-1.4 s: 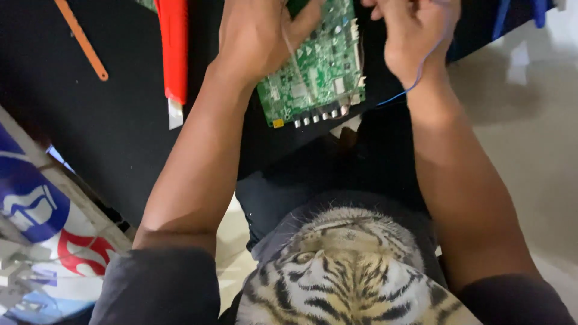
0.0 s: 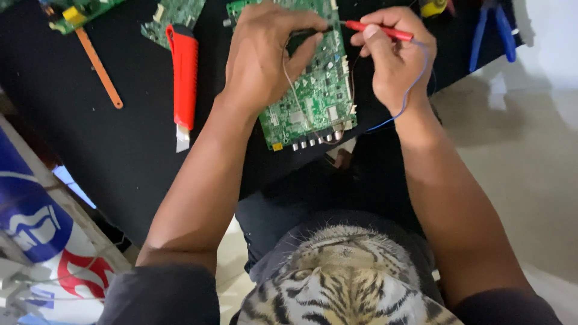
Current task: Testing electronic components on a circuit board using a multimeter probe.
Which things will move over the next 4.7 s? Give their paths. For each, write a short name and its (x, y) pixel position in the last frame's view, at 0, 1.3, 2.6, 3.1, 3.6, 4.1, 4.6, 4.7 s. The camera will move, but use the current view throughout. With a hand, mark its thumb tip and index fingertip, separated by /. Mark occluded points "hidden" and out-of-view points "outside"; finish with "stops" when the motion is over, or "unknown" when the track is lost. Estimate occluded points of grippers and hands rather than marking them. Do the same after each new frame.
red multimeter probe: (377, 30) (377, 27) (375, 37) (360, 33) (359, 35) (351, 36) (336, 42) (334, 42)
black multimeter probe: (309, 32) (288, 14) outside outside (258, 5) (252, 5) stops
left hand: (324, 35)/(324, 24) (305, 21)/(307, 5) outside/(276, 5) (271, 4)/(277, 5) (273, 14)/(272, 7) (270, 10)/(272, 5) (271, 10)/(274, 10) (270, 12)/(275, 13)
right hand: (371, 25)/(364, 22) (371, 20)/(363, 19) (369, 31)/(364, 27) (352, 39)/(346, 27) (356, 42)/(350, 32) (351, 41)/(346, 30) (334, 51)/(332, 33) (333, 53)/(329, 34)

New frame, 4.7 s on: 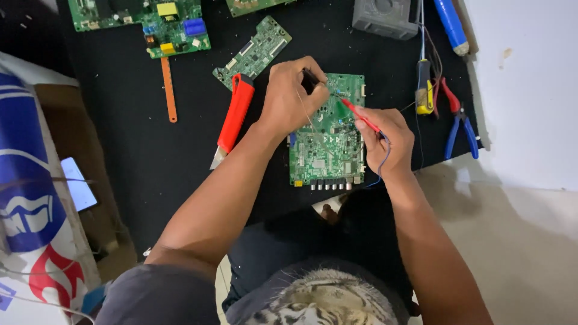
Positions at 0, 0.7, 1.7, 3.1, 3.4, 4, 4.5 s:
left hand: (323, 86)/(324, 87) (319, 83)/(325, 82) (326, 83)/(329, 81) (325, 86)/(329, 83) (323, 92)/(326, 85) (321, 78)/(323, 76) (323, 83)/(326, 77)

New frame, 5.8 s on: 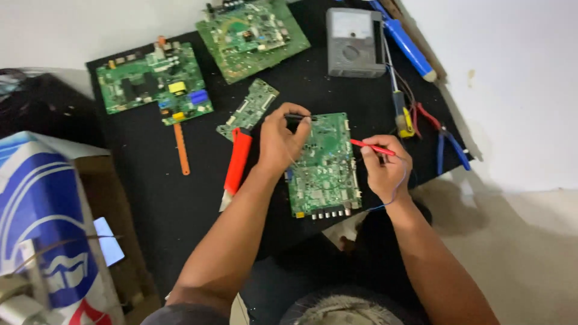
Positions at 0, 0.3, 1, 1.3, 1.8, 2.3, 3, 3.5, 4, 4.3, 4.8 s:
red multimeter probe: (372, 147) (370, 146) (361, 143) (360, 141) (361, 136) stops
black multimeter probe: (295, 117) (306, 120) (314, 124) (314, 123) (314, 124) (316, 125) (315, 125) (315, 127) (304, 117) stops
left hand: (305, 120)/(308, 115) (314, 124)/(315, 121) (320, 125)/(323, 119) (320, 125)/(322, 119) (318, 126)/(321, 120) (320, 126)/(323, 121) (320, 126)/(324, 121) (320, 126)/(324, 121) (310, 119)/(312, 115) stops
right hand: (365, 147)/(367, 143) (367, 144)/(364, 140) (357, 143)/(354, 137) (358, 142)/(353, 137) (357, 137)/(354, 132) stops

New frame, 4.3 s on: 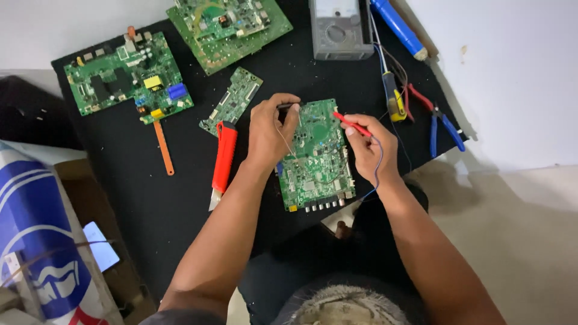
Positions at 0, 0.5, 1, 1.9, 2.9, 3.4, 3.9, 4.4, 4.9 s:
red multimeter probe: (352, 125) (351, 123) (346, 121) (339, 125) (340, 123) (339, 124) (340, 125) (359, 121) (362, 125)
black multimeter probe: (287, 106) (289, 110) (289, 110) (290, 109) (290, 109) (290, 109) (290, 110) (268, 99) (270, 100)
left hand: (295, 107)/(297, 103) (296, 109)/(300, 106) (296, 110)/(300, 107) (296, 110)/(301, 107) (296, 109)/(303, 108) (296, 110)/(303, 109) (296, 110)/(301, 108) (274, 100)/(277, 95) (277, 101)/(280, 94)
right hand: (348, 127)/(345, 120) (349, 126)/(344, 117) (342, 125)/(338, 116) (339, 129)/(334, 118) (340, 126)/(335, 116) (337, 128)/(331, 117) (337, 128)/(333, 118) (363, 121)/(356, 118) (366, 121)/(358, 121)

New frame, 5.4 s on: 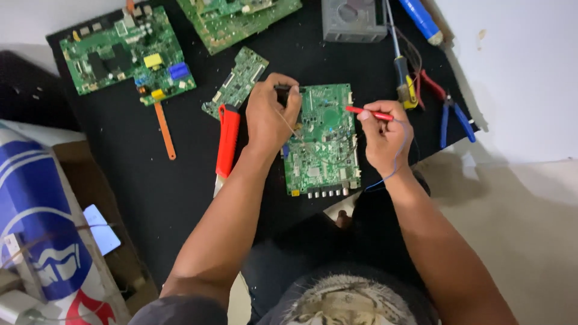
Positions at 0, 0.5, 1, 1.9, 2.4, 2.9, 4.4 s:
red multimeter probe: (369, 113) (370, 111) (369, 110) (362, 87) (341, 87) stops
left hand: (294, 86)/(294, 85) (300, 87)/(299, 84) (297, 88)/(299, 86) (293, 77)/(293, 78) (293, 75)/(291, 77) (294, 78)/(290, 79) (291, 73)/(287, 83)
right hand: (365, 111)/(369, 109) (366, 110)/(369, 108) (364, 108)/(366, 106) (351, 88)/(355, 84) (332, 89)/(334, 85) (329, 91)/(330, 86) (328, 84)/(329, 80)

